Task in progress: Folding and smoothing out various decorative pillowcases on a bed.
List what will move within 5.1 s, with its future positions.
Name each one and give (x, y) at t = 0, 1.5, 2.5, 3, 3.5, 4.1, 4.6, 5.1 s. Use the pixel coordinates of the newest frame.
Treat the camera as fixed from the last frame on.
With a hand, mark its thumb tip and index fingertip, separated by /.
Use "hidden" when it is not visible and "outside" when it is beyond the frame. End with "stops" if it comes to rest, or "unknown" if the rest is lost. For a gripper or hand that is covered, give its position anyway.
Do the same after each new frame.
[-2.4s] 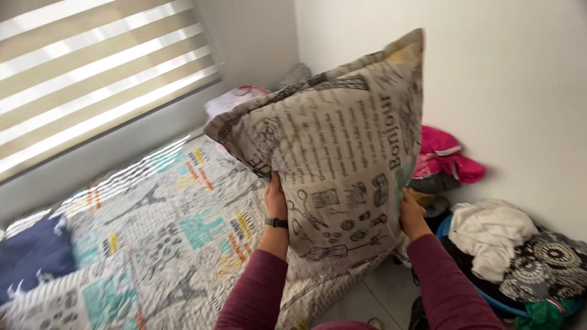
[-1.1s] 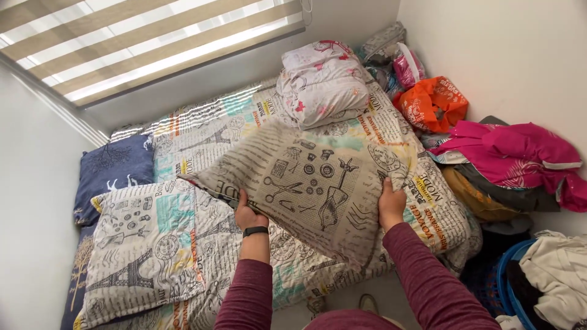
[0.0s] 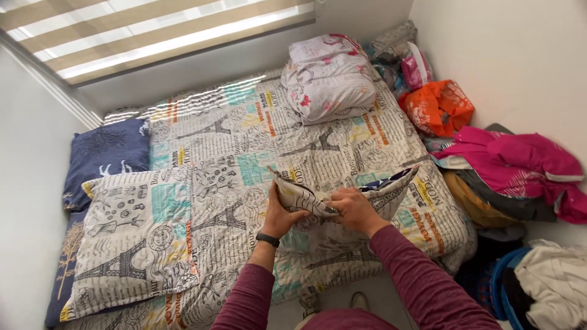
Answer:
Paris-print pillow: (339, 209) (332, 181) (320, 158) (327, 171) (282, 154) (262, 173) (263, 180) (263, 179)
left hand: (309, 211)/(278, 177) (242, 172)/(242, 174) (242, 166)/(242, 156) (260, 194)/(262, 185) (192, 170)/(194, 164) (264, 188)/(255, 180) (264, 178)/(251, 171) (260, 170)/(250, 161)
right hand: (332, 218)/(326, 205) (423, 134)/(419, 137) (418, 102)/(405, 99) (398, 100)/(392, 103) (278, 69)/(291, 31) (288, 180)/(290, 164) (267, 180)/(270, 165) (258, 165)/(262, 153)

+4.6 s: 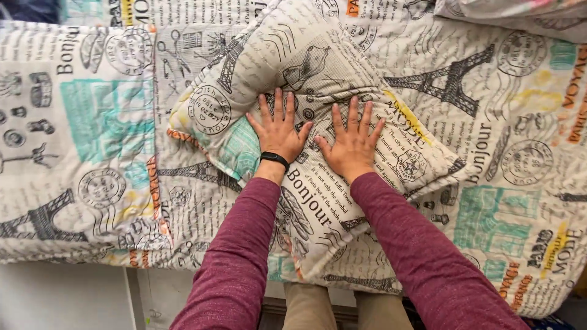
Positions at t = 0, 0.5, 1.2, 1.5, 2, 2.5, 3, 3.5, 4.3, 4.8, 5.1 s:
Paris-print pillow: (307, 128) (308, 117) (310, 137) (331, 174) outside outside outside hidden outside outside outside
left hand: (310, 122)/(290, 92) (308, 85)/(294, 54) (311, 131)/(287, 107) (308, 186)/(290, 179) (107, 306)/(79, 274) outside outside unknown
right hand: (316, 138)/(335, 102) (309, 84)/(331, 51) (321, 148)/(335, 117) (390, 202)/(427, 220) outside unknown

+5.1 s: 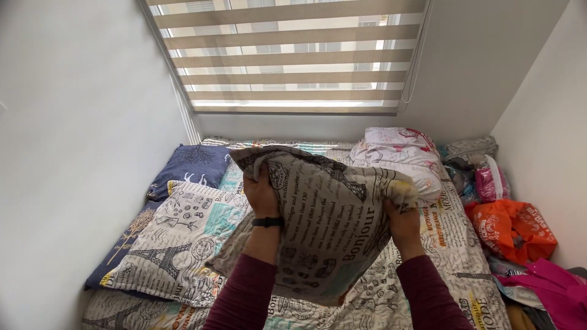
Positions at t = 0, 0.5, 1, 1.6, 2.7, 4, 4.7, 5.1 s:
Paris-print pillow: (326, 225) (351, 225) (349, 206) (347, 218) (348, 215) (320, 214) (345, 210) (346, 212)
left hand: (260, 165)/(258, 161) (335, 193)/(329, 181) (285, 171)/(284, 165) (256, 190)/(249, 191) (285, 197)/(280, 190) (269, 189)/(268, 181) (246, 186)/(229, 179) (306, 190)/(301, 176)
right hand: (386, 202)/(387, 196) (346, 172)/(349, 150) (406, 181)/(405, 181) (434, 171)/(442, 162) (422, 172)/(418, 171) (373, 180)/(377, 179) (435, 166)/(439, 155) (401, 170)/(444, 140)

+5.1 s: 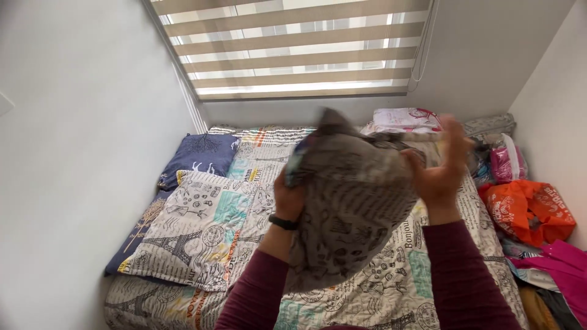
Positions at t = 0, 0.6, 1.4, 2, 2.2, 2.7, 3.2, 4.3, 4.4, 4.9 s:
Paris-print pillow: (349, 197) (361, 189) (361, 197) (355, 178) (358, 182) (360, 189) (356, 204) (325, 196) stops
left hand: (308, 175)/(303, 161) (284, 163)/(283, 158) (306, 161)/(270, 142) (291, 164)/(287, 154) (276, 157)/(275, 140) (286, 172)/(281, 160) (266, 156)/(254, 162) (317, 200)/(313, 189) (317, 199)/(313, 188) (319, 194)/(315, 183)
right hand: (405, 153)/(451, 120) (457, 133)/(446, 138) (447, 145)/(434, 146) (472, 177)/(465, 172) (452, 167)/(446, 165) (447, 158)/(452, 164) (444, 148)/(475, 148) (319, 199)/(330, 182) (319, 197)/(331, 182) (319, 187)/(330, 178)

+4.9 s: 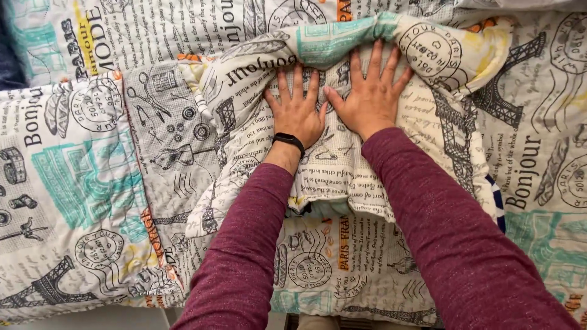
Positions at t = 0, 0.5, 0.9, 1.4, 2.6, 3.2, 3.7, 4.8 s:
Paris-print pillow: (344, 119) (338, 132) (344, 152) (364, 174) outside outside outside outside
left hand: (326, 103)/(314, 71) (324, 132)/(299, 95) (306, 202)/(274, 175) (242, 239)/(233, 239) unknown
right hand: (326, 89)/(357, 49) (323, 122)/(350, 77) (360, 191)/(379, 154) (494, 286)/(507, 267) outside outside outside outside

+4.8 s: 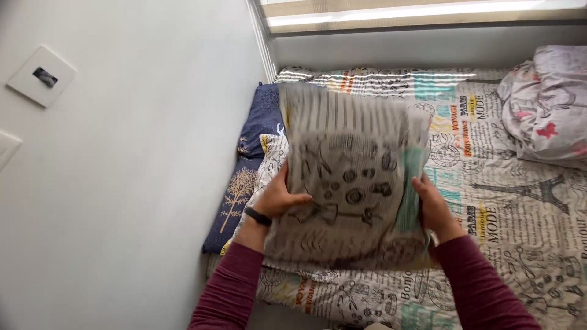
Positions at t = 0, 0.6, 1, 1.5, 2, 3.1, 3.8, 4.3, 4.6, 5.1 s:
Paris-print pillow: (353, 179) (321, 62) (324, 97) stops
Paris-print pillow: (268, 170) (268, 170) (293, 183) (293, 180) (377, 176) outside stops
navy tree-and-deer pillow: (234, 202) (234, 202) (234, 202) (234, 202) (234, 202) (257, 186) (262, 194) (350, 195) (375, 197) (365, 227)
left hand: (311, 197)/(296, 151) (273, 63)/(256, 40) (279, 196)/(257, 185) (299, 201)/(300, 193) (345, 192)/(347, 191) (256, 189)/(251, 186) (203, 184)/(193, 174) (268, 133)/(273, 134) (285, 117)/(288, 115) (284, 109)/(290, 108)
right hand: (414, 180)/(413, 166) (353, 75)/(385, 60) (330, 178)/(345, 172) (323, 211)/(334, 211) (397, 188)/(419, 193) (299, 192)/(320, 185) (310, 187)/(306, 178) (454, 159)/(449, 157) (557, 155)/(563, 149) (555, 164)/(568, 155)

